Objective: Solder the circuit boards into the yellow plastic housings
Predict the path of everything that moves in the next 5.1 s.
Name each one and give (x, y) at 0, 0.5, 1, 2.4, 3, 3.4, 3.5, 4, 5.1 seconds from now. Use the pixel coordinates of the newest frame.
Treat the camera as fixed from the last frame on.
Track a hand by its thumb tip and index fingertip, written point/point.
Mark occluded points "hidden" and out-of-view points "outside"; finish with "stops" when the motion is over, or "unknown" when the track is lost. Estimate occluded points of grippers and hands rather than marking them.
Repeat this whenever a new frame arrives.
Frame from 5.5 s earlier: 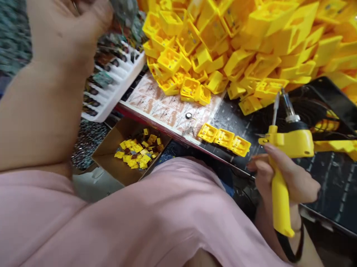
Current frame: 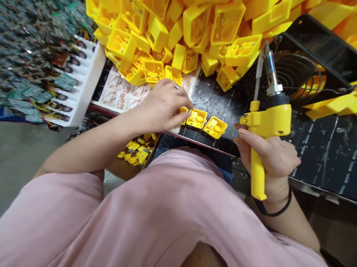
yellow soldering gun: (269, 122) (242, 116) (237, 115) (216, 110) (230, 111) (206, 95) (195, 94) (220, 112) (257, 122)
yellow plastic housing: (215, 128) (213, 127) (207, 125) (208, 125) (211, 128) hidden hidden hidden (219, 127)
yellow plastic housing: (197, 119) (183, 116) hidden hidden hidden hidden hidden hidden hidden
yellow plastic housing: (185, 115) (162, 125) hidden hidden hidden hidden hidden hidden hidden
yellow plastic housing: (154, 71) (154, 71) hidden (185, 116) stops
yellow plastic housing: (173, 75) (173, 75) (174, 79) (198, 122) (203, 123) stops
green circuit board with wires: hidden hidden hidden hidden hidden (107, 57) (140, 77) (153, 113) (157, 113)
left hand: (186, 109)/(185, 111) (162, 122)/(173, 104) (173, 91)/(175, 83) (181, 122)/(190, 103) (89, 63)/(63, 42) (88, 49)/(98, 38) (127, 71)/(138, 55) (157, 112)/(163, 105) (166, 113)/(170, 115)
right hand: (234, 136)/(235, 129) (212, 135)/(216, 128) (207, 132)/(209, 123) (200, 129)/(195, 119) (204, 126)/(200, 112) (187, 126)/(182, 112) (183, 124)/(175, 111) (199, 127)/(190, 122) (250, 133)/(272, 100)

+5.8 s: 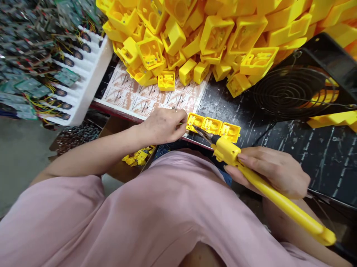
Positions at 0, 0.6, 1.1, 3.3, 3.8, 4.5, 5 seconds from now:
yellow soldering gun: (227, 151) (230, 150) (236, 147) (256, 133) (255, 127) (253, 117) (242, 117)
left hand: (181, 123)/(181, 125) (183, 124)/(182, 124) (183, 124)/(182, 124) (193, 116)/(196, 115) (70, 78)/(72, 76) (197, 105)/(191, 109) (197, 120)/(198, 113)
right hand: (226, 164)/(235, 157) (227, 161)/(235, 167) (245, 165)/(248, 164) (250, 154)/(284, 139) (245, 139)/(284, 125) (221, 132)/(223, 127) (212, 136)/(214, 125)

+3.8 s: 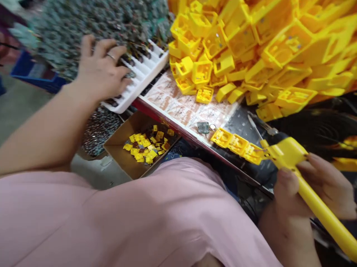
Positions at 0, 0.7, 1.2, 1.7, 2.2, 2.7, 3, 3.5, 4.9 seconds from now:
yellow soldering gun: (287, 154) (284, 145) (272, 142) (274, 134) (334, 185) (272, 172) (269, 169) (279, 171) hidden
yellow plastic housing: (254, 154) (253, 152) (250, 153) (250, 152) (264, 154) stops
left hand: (133, 77)/(129, 74) (238, 123)/(225, 124) (226, 135)/(226, 128) (236, 119)/(232, 120) (225, 132)/(220, 135) (225, 135)/(219, 139) (225, 135)/(219, 139) (228, 134)/(217, 135) (228, 129)/(223, 131)
right hand: (275, 162)/(319, 159) (247, 151)/(254, 147) (236, 152)/(245, 143) (236, 146)/(248, 135) outside (265, 180)/(281, 184) (265, 182)/(277, 189) (275, 182)/(287, 183) unknown

